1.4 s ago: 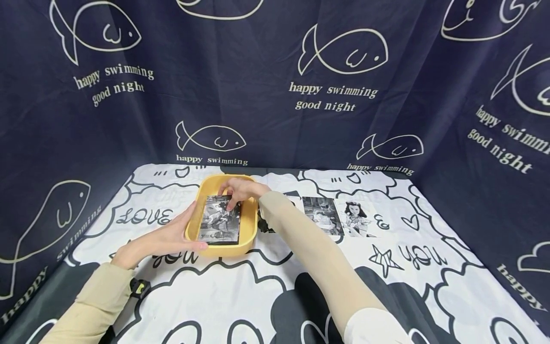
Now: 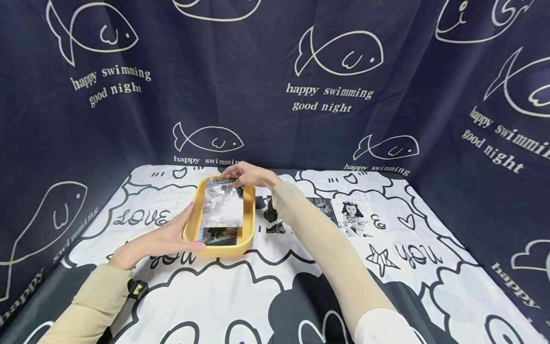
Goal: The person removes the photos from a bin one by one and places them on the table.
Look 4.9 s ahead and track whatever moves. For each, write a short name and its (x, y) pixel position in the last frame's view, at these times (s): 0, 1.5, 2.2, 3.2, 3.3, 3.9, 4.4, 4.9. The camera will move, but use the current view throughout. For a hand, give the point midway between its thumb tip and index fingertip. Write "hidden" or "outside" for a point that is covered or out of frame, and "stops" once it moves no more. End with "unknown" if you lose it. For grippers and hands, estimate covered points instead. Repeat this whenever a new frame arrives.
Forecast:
black-and-white scene photo: (223, 204) (305, 197) (352, 206) (390, 217) (390, 217) (386, 219) (386, 219) (390, 221)
right hand: (232, 183) (313, 178) (360, 188) (394, 201) (393, 201) (391, 204) (392, 204) (381, 195)

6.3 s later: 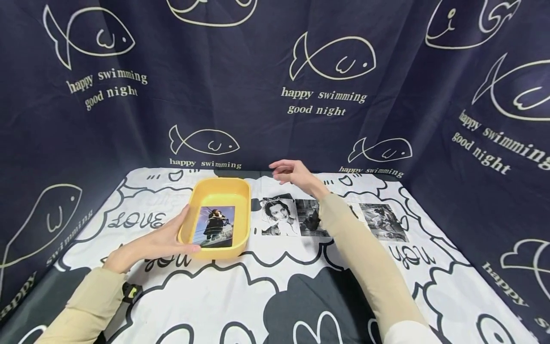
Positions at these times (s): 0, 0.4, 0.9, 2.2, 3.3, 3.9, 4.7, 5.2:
color photo of a couple against blue sky: (214, 226) (214, 226) (214, 226) (214, 226) (215, 225) (214, 222) (217, 224) (216, 210)
right hand: (277, 172) (243, 180) (226, 197) (223, 210) (222, 213) (219, 211) (221, 205) (224, 188)

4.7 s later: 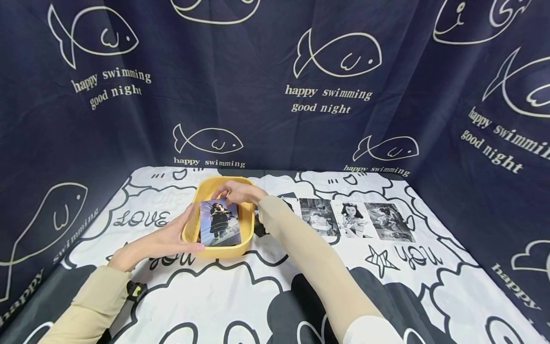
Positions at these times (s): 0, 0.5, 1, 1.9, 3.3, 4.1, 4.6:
color photo of a couple against blue sky: (220, 223) (219, 210) (237, 200) (284, 257) (281, 263) stops
right hand: (225, 204) (227, 187) (248, 177) (292, 230) (271, 213) (227, 200) (227, 203)

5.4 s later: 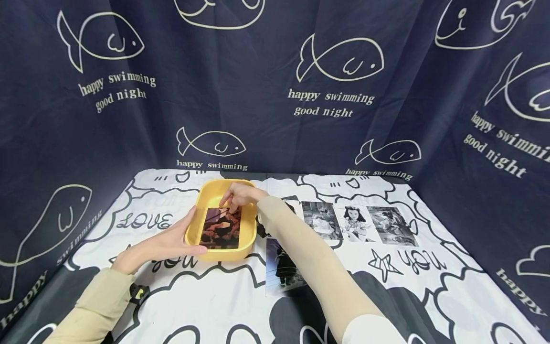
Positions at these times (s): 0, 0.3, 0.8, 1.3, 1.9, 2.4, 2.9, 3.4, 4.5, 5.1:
dark red-orange photo: (221, 228) (221, 228) (221, 228) (221, 228) (221, 228) (221, 226) (222, 225) (224, 225) (258, 207) (312, 242)
right hand: (231, 210) (230, 211) (228, 213) (229, 214) (228, 214) (227, 213) (226, 209) (229, 206) (264, 185) (315, 216)

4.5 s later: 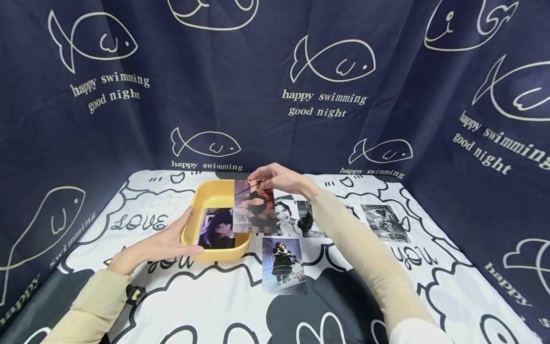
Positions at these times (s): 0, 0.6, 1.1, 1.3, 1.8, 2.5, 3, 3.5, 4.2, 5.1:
dark red-orange photo: (254, 206) (308, 240) (326, 261) (327, 262) (327, 264) (336, 252) stops
right hand: (260, 185) (310, 215) (328, 236) (331, 238) (329, 240) (318, 235) (275, 194) (230, 194) (223, 206) (228, 212)

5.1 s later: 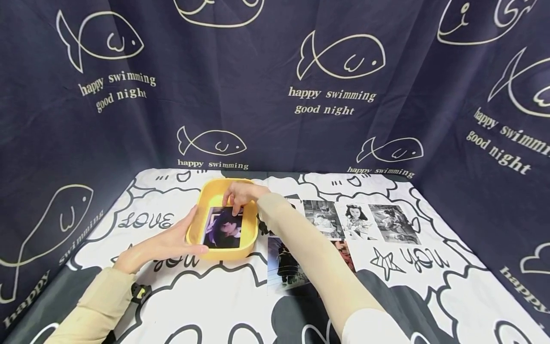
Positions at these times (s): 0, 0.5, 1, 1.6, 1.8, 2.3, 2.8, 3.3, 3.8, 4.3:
purple portrait photo: (223, 227) (223, 227) (222, 226) (222, 224) (225, 223) (223, 212) (239, 203) (295, 224) (357, 250) (379, 267)
right hand: (233, 212) (234, 213) (235, 213) (231, 207) (232, 204) (234, 193) (248, 183) (301, 201) (357, 224) (379, 244)

